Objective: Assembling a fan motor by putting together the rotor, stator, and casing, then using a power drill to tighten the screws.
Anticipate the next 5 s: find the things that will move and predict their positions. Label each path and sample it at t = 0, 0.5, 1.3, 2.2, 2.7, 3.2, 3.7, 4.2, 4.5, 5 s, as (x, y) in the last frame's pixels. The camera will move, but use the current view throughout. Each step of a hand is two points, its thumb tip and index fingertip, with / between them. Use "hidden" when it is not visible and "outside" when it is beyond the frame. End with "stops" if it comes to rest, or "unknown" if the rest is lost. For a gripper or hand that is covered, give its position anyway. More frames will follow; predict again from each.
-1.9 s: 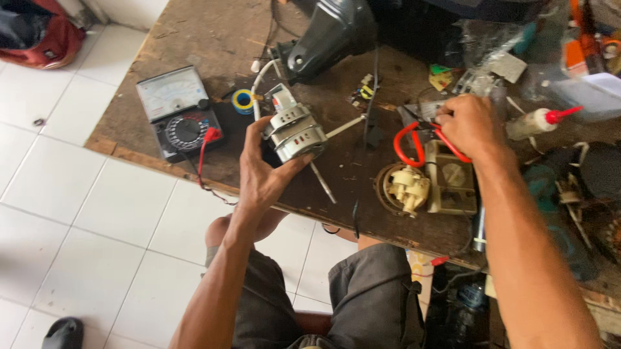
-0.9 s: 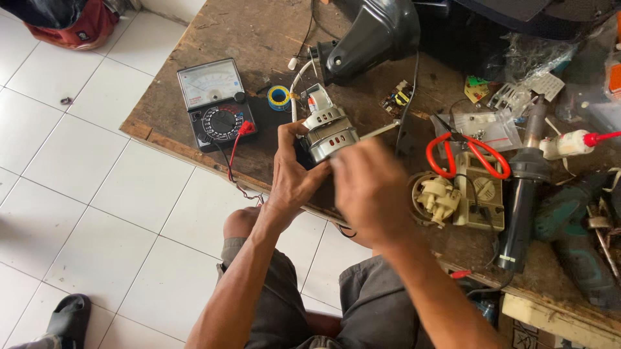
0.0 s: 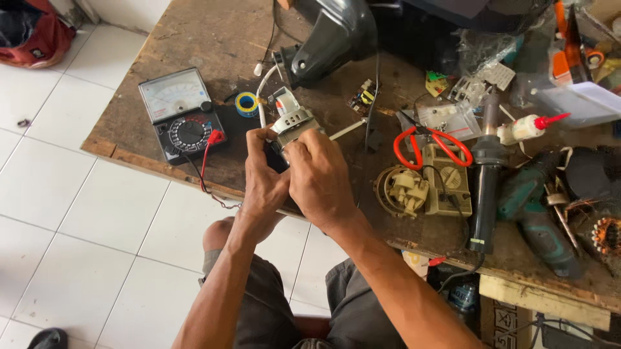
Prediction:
silver fan motor: (296, 126) (289, 121) (299, 136) (299, 135) (296, 136) (299, 138) (293, 147) (296, 148) (290, 146) (286, 140)
right hand: (288, 151)/(290, 153) (280, 154)/(286, 135) (454, 106)/(446, 104) (449, 105)/(444, 100) (437, 105)/(447, 108) (437, 93)/(443, 91) (273, 125)/(276, 128) (276, 132)/(280, 139) (283, 137)/(282, 137) (279, 138)/(276, 135)

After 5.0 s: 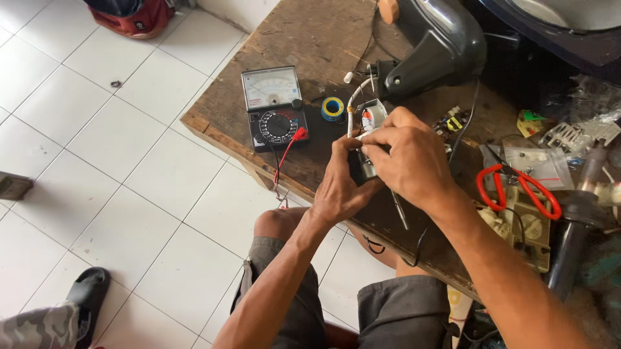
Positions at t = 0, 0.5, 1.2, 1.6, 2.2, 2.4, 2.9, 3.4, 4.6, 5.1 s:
silver fan motor: (370, 150) (368, 146) (368, 133) (369, 134) (381, 144) (382, 144) (387, 148) stops
teal cordless drill: (603, 267) (603, 267) (603, 267) (603, 267) (603, 267) (603, 267) (603, 267) (614, 270) (446, 291) (422, 273)
left hand: (385, 180)/(358, 146) (386, 178)/(360, 142) (382, 180)/(359, 141) (381, 179)/(357, 141) (383, 177)/(361, 143) (382, 180)/(360, 144) (392, 177)/(362, 146) (393, 171)/(362, 140) (396, 170)/(371, 145) (399, 169)/(367, 142)
right hand: (365, 147)/(363, 144) (369, 141)/(368, 141) (367, 140)/(369, 141) (365, 142)/(366, 140) (379, 171)/(385, 166) (366, 175)/(373, 170) (572, 278)/(596, 255) (586, 306)/outside (412, 302)/(417, 288) (394, 283)/(407, 262)

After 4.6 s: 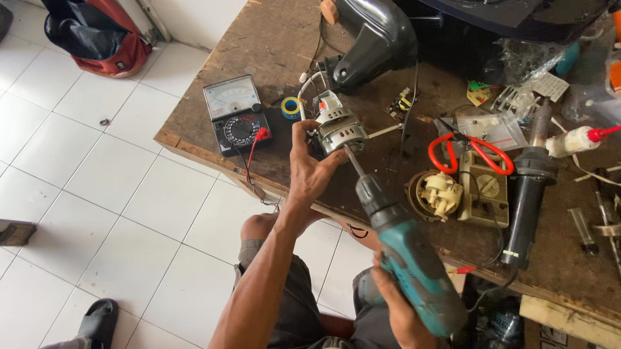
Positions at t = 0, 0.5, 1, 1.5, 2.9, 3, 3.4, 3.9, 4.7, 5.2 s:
teal cordless drill: (408, 252) (385, 240) (379, 239) (377, 239) (372, 238) (371, 238) (440, 265) (576, 232) (564, 222) (551, 239)
left hand: (346, 150)/(322, 131) (348, 148)/(319, 129) (349, 149)/(319, 130) (348, 149)/(319, 130) (349, 153)/(320, 127) (348, 149)/(320, 125) (343, 151)/(314, 124) (343, 153)/(312, 126) (342, 160)/(310, 123) (366, 141)/(345, 109)
right hand: (375, 266)/(379, 253) (357, 252)/(368, 231) (352, 254)/(370, 223) (350, 253)/(359, 232) (348, 247)/(353, 239) (347, 247)/(349, 240) (404, 275)/(412, 263) (557, 266)/(610, 228) (562, 260)/(597, 216) (514, 139)/(503, 130)

